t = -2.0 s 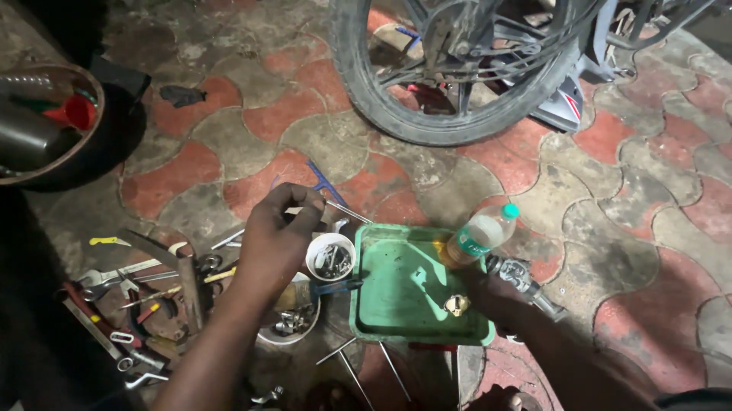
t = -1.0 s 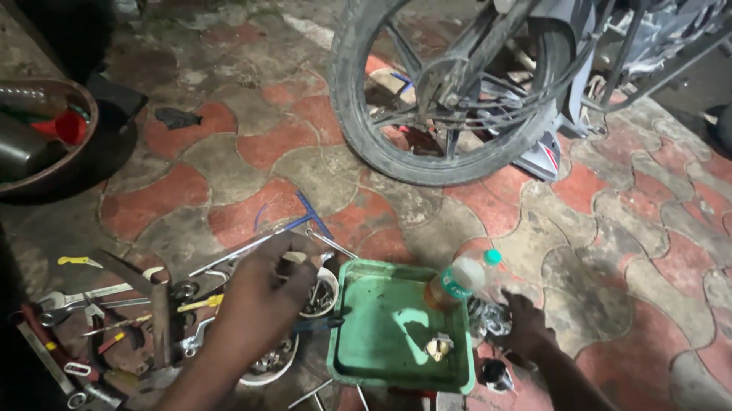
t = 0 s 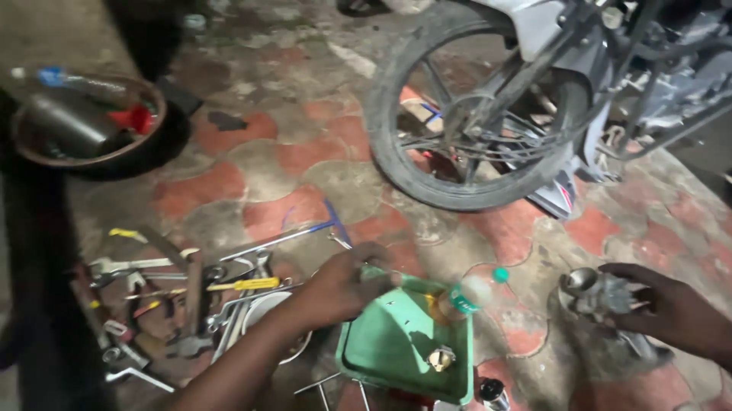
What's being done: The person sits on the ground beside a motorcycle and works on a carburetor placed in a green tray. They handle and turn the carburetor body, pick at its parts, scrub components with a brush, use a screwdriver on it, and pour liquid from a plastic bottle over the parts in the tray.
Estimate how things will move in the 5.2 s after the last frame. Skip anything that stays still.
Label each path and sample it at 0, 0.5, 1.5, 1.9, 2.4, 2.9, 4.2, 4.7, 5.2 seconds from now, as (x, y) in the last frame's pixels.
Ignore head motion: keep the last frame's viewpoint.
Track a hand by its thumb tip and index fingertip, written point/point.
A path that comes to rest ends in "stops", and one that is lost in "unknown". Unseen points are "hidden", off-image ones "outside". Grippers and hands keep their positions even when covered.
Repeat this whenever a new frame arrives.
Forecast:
silver carburetor body: (600, 297) (437, 274) (405, 280) (424, 283) (418, 292) (435, 274) (404, 294) (403, 308) (425, 326)
left hand: (389, 281)/(385, 264) (407, 326)/(397, 272) (370, 236)/(345, 201) (403, 242)/(397, 210) (381, 242)/(397, 214) (381, 253)/(376, 235) (348, 251)/(385, 261) (340, 258)/(383, 266) unknown
right hand: (603, 323)/(599, 279) (478, 288)/(453, 283) (431, 333)/(434, 289) (416, 339)/(427, 305) (420, 346)/(455, 280) (473, 290)/(464, 252) (436, 304)/(420, 334) (439, 318)/(426, 334) (422, 357)/(441, 360)

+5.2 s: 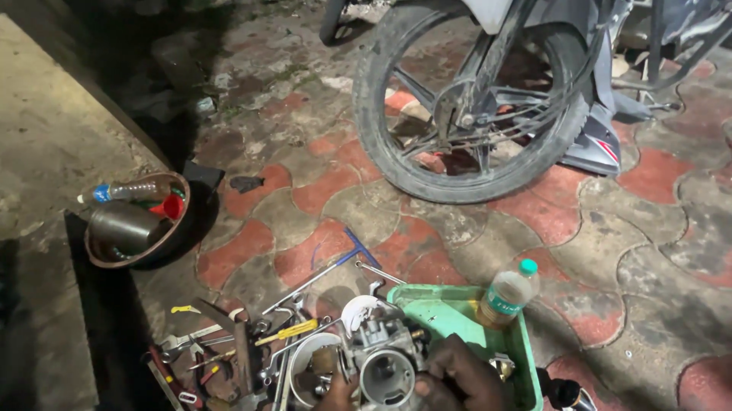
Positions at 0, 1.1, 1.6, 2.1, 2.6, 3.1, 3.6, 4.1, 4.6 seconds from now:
silver carburetor body: (384, 356) (403, 316) (392, 319) (426, 348) (423, 334) (332, 302) (309, 310) (298, 307) (350, 316)
blue-handled paintbrush: (326, 362) (326, 362) (326, 362) (326, 362) (326, 362) (326, 362) (350, 364) (456, 375) (453, 382)

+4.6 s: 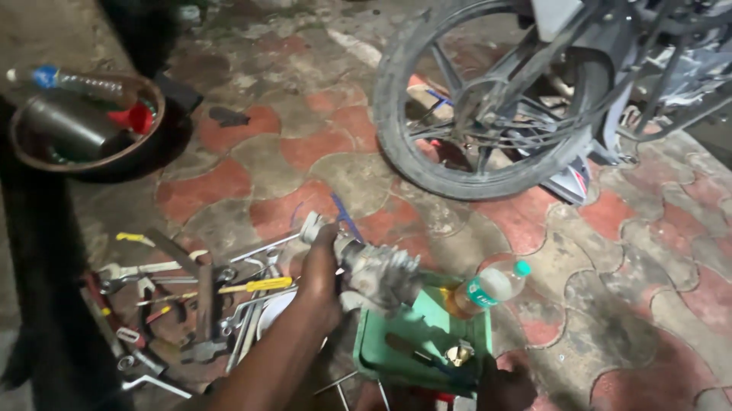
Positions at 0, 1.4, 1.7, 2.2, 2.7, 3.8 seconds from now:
silver carburetor body: (372, 272) (394, 324) (395, 328) (388, 325) (390, 325) (396, 333)
green-labelled plastic bottle of amber liquid: (485, 290) (502, 400) (497, 409) (495, 363) (509, 348) (530, 332)
green bottle cap: (522, 269) (463, 339) (440, 355) (453, 315) (506, 333) (547, 248)
left hand: (335, 225)/(358, 238) (400, 289)/(391, 293) (400, 291)/(393, 296) (400, 296)/(394, 300) (399, 302)/(393, 299) (415, 321)/(393, 313)
right hand: (472, 364)/(517, 352) (489, 391)/(477, 361) (484, 408)/(470, 377) (510, 396)/(477, 338) (517, 385)/(494, 313) (537, 323)/(516, 293)

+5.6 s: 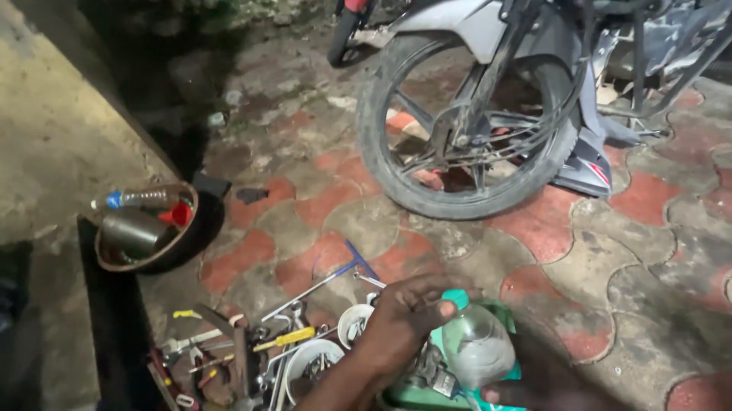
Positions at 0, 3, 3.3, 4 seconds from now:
green-labelled plastic bottle of amber liquid: (480, 352) hidden hidden outside
green bottle cap: (455, 300) hidden hidden (452, 388)
long-nose pliers with red and black handles: hidden (207, 409) (109, 336) (497, 339)
left hand: (455, 310)/(471, 288) (195, 404)/outside (134, 355)/(113, 378) (482, 391)/(483, 384)

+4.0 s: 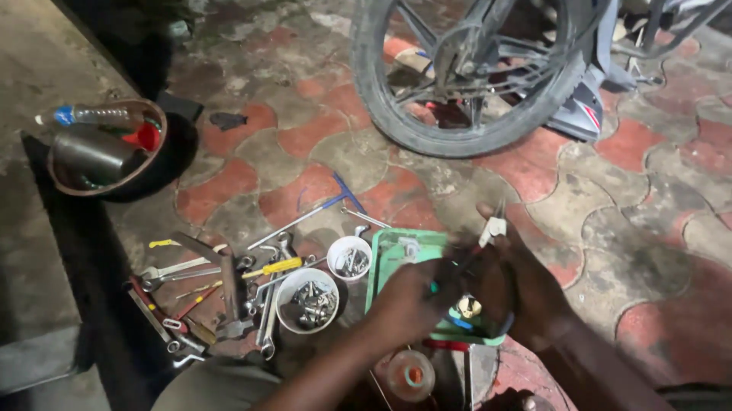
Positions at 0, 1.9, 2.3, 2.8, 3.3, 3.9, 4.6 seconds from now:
green bottle cap: (433, 288) (407, 232) (399, 238) (397, 238) (390, 231) (391, 228) (410, 237)
long-nose pliers with red and black handles: (480, 245) (434, 274) (427, 274) (429, 281) (453, 267) (460, 265) (431, 281)
left hand: (462, 289)/(462, 284) (394, 218)/(399, 226) (385, 227)/(387, 231) (384, 226)/(388, 231) (376, 218)/(382, 226) (376, 216)/(383, 225) (397, 225)/(404, 233)
right hand: (506, 236)/(479, 212) (437, 281)/(413, 254) (429, 279)/(411, 254) (438, 270)/(418, 259) (434, 269)/(430, 265) (445, 271)/(437, 250) (414, 293)/(418, 255)

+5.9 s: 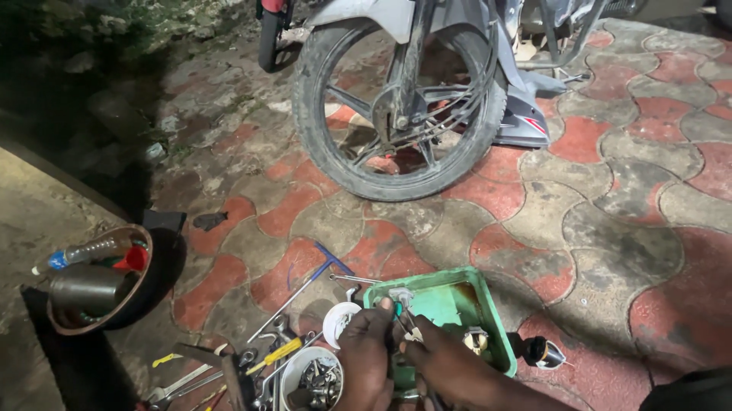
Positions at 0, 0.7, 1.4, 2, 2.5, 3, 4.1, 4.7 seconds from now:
left hand: (385, 304)/(392, 323) (393, 306)/(397, 318) (395, 306)/(401, 316) (385, 297)/(388, 312) (379, 291)/(387, 296) (381, 293)/(390, 299) (407, 325)/(400, 295) (406, 324)/(407, 306)
right hand: (405, 344)/(403, 335) (405, 344)/(407, 342) (408, 337)/(401, 340) (408, 334)/(412, 316) (401, 332)/(395, 328) (405, 331)/(397, 331) (425, 328)/(421, 297) (426, 332)/(420, 288)

